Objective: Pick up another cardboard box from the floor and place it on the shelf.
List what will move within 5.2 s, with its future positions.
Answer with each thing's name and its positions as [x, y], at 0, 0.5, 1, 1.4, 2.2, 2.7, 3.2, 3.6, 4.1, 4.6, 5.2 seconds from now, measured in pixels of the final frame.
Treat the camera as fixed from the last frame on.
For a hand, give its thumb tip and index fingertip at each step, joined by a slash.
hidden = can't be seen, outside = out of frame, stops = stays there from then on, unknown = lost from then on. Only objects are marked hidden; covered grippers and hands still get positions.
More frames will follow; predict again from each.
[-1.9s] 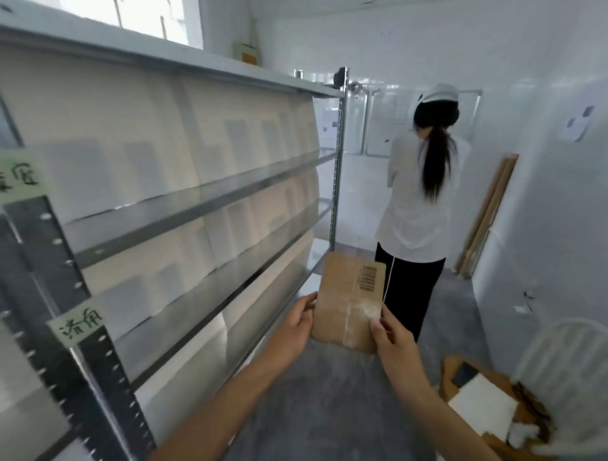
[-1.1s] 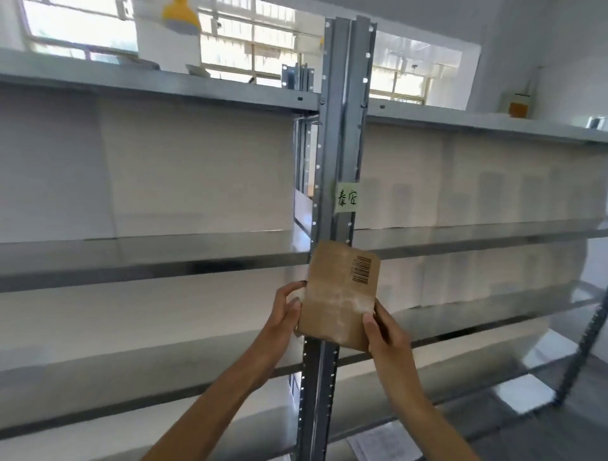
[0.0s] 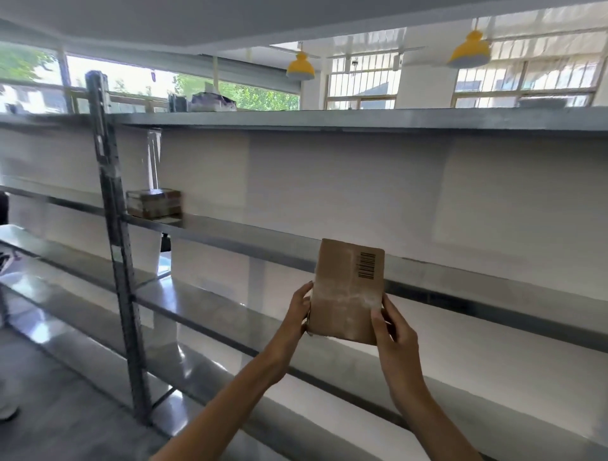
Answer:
small cardboard box with green 泰安 note: [347, 291] [267, 275] [238, 240] [241, 226] [248, 208] [260, 208] [268, 215] [274, 214] [272, 211] [276, 219] [249, 218]
left hand: [308, 295]/[315, 281] [234, 280]/[246, 270] [210, 241]/[222, 238] [217, 228]/[226, 222] [234, 215]/[239, 207] [243, 213]/[259, 211] [249, 224]/[262, 214] [252, 226]/[267, 222] [248, 206]/[265, 211] [246, 206]/[269, 207] [219, 209]/[234, 213]
right hand: [371, 305]/[377, 286] [285, 286]/[293, 271] [252, 247]/[259, 239] [252, 234]/[261, 225] [236, 227]/[263, 202] [253, 229]/[274, 208] [265, 224]/[289, 206] [266, 224]/[297, 207] [281, 223]/[295, 215] [287, 233]/[293, 224] [262, 231]/[267, 226]

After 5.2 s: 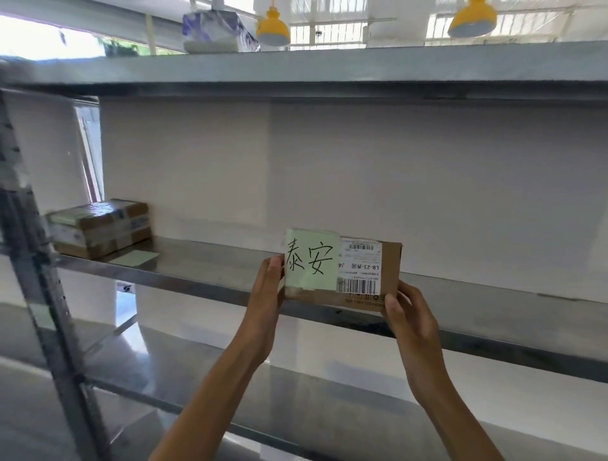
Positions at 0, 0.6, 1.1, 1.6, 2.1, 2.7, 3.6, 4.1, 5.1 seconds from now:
small cardboard box with green 泰安 note: [342, 271] [165, 280] [51, 295] [75, 247] [117, 221] [88, 226] [26, 282] outside outside
left hand: [278, 256]/[298, 256] [121, 280]/[122, 275] outside/[9, 292] [30, 263]/[37, 258] [81, 232]/[88, 227] [57, 235]/[67, 225] outside/[10, 276] outside outside
right hand: [386, 300]/[382, 283] [198, 311]/[211, 286] [86, 320]/[103, 296] [101, 266]/[116, 247] [139, 236]/[157, 214] [95, 243]/[118, 225] [29, 303]/[56, 282] outside outside

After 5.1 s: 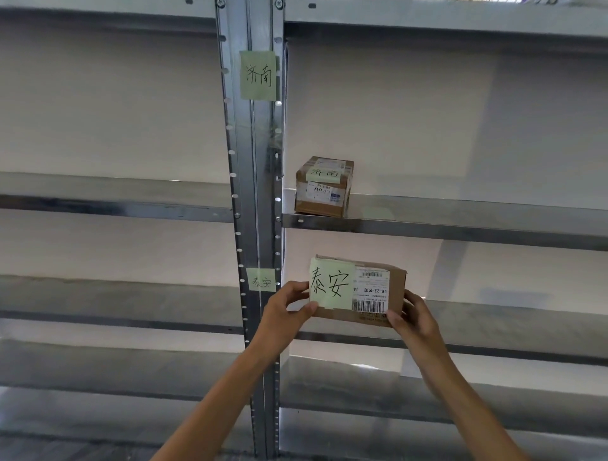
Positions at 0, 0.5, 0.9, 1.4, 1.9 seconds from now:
small cardboard box with green 泰安 note: [356, 291] [346, 295] [341, 280] [329, 289] [322, 297]
left hand: [316, 302]/[312, 288] [311, 304]/[309, 288] [315, 285]/[315, 273] [307, 293]/[310, 290] [300, 298]/[304, 296]
right hand: [383, 310]/[394, 287] [365, 318]/[376, 300] [361, 290]/[365, 283] [348, 291]/[347, 288] [340, 301]/[336, 297]

